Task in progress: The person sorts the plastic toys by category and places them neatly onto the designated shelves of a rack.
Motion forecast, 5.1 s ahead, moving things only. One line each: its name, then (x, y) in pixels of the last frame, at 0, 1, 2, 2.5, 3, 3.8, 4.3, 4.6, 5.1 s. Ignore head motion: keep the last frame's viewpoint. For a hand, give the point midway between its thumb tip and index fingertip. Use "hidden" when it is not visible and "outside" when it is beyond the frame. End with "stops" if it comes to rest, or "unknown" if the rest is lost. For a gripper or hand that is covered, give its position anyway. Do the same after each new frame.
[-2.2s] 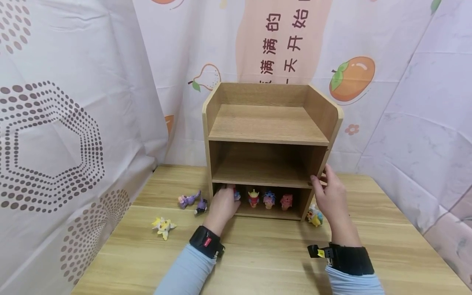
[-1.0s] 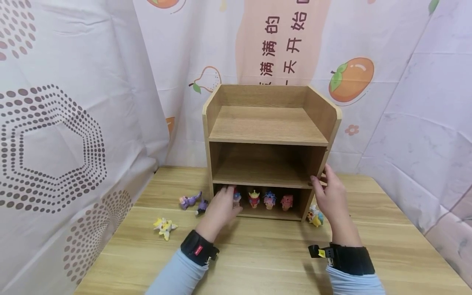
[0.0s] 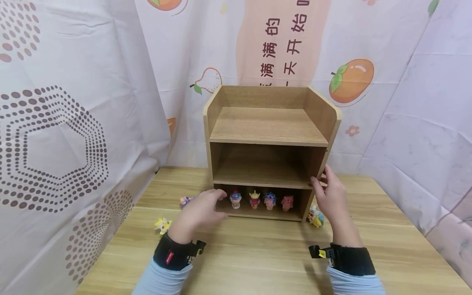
left hand: (231, 206) (202, 201) (194, 201) stops

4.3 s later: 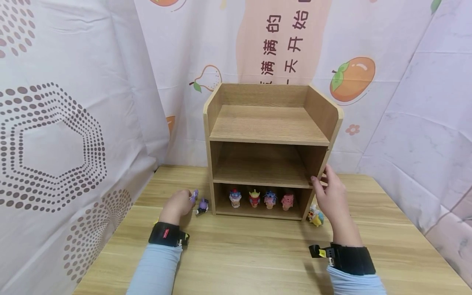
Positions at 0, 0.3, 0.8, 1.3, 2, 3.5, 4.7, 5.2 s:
purple rabbit figurine: (193, 196) (193, 196) (194, 196) (193, 195) (192, 188) (192, 173) (210, 178) (224, 184)
left hand: (196, 199) (195, 199) (196, 202) (195, 201) (197, 192) (196, 176) (215, 183) (229, 189)

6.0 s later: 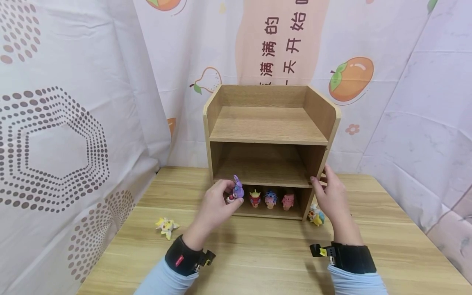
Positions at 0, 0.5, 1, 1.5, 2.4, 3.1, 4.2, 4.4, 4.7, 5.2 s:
purple rabbit figurine: (237, 190) (244, 188) (254, 181) (263, 174) (273, 167) (281, 162) (288, 161) (288, 162) stops
left hand: (243, 195) (250, 192) (260, 186) (269, 179) (279, 170) (287, 165) (295, 165) (295, 165) (294, 165) (288, 163)

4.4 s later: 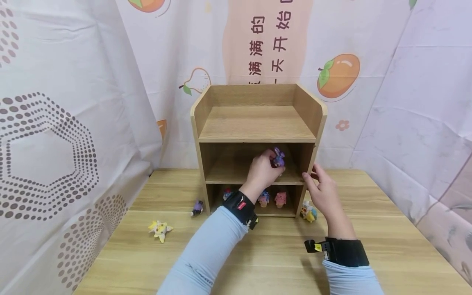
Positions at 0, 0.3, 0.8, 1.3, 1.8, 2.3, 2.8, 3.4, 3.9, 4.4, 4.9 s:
purple rabbit figurine: (278, 160) (278, 160) (278, 163) (278, 163) (280, 164) (286, 164) stops
left hand: (285, 163) (284, 163) (278, 161) (281, 162) (283, 164) (289, 164) (290, 164) (284, 160) (280, 169) (268, 177) (243, 181)

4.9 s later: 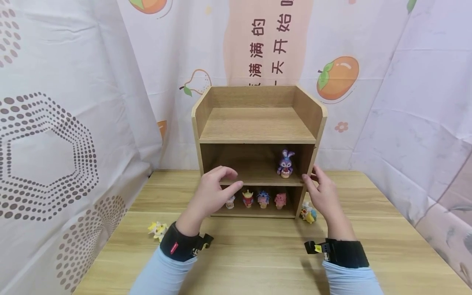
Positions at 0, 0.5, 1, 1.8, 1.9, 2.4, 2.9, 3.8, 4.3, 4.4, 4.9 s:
left hand: (243, 182) (220, 182) (205, 179) (194, 182) (194, 183) (194, 187) (194, 195) (198, 207) stops

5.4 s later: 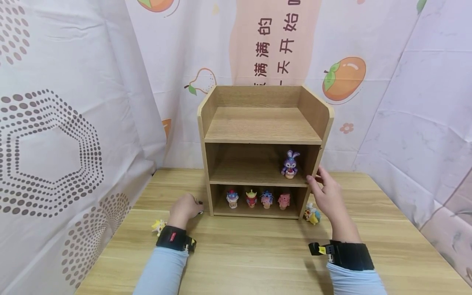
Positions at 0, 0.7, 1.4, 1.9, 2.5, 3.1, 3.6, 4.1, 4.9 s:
small black and purple figurine: (198, 206) (196, 199) (190, 190) (191, 187) (193, 187) (199, 191) (209, 194) (221, 195) (237, 187)
left hand: (202, 212) (199, 206) (196, 197) (196, 193) (199, 193) (206, 195) (215, 198) (226, 199) (243, 190)

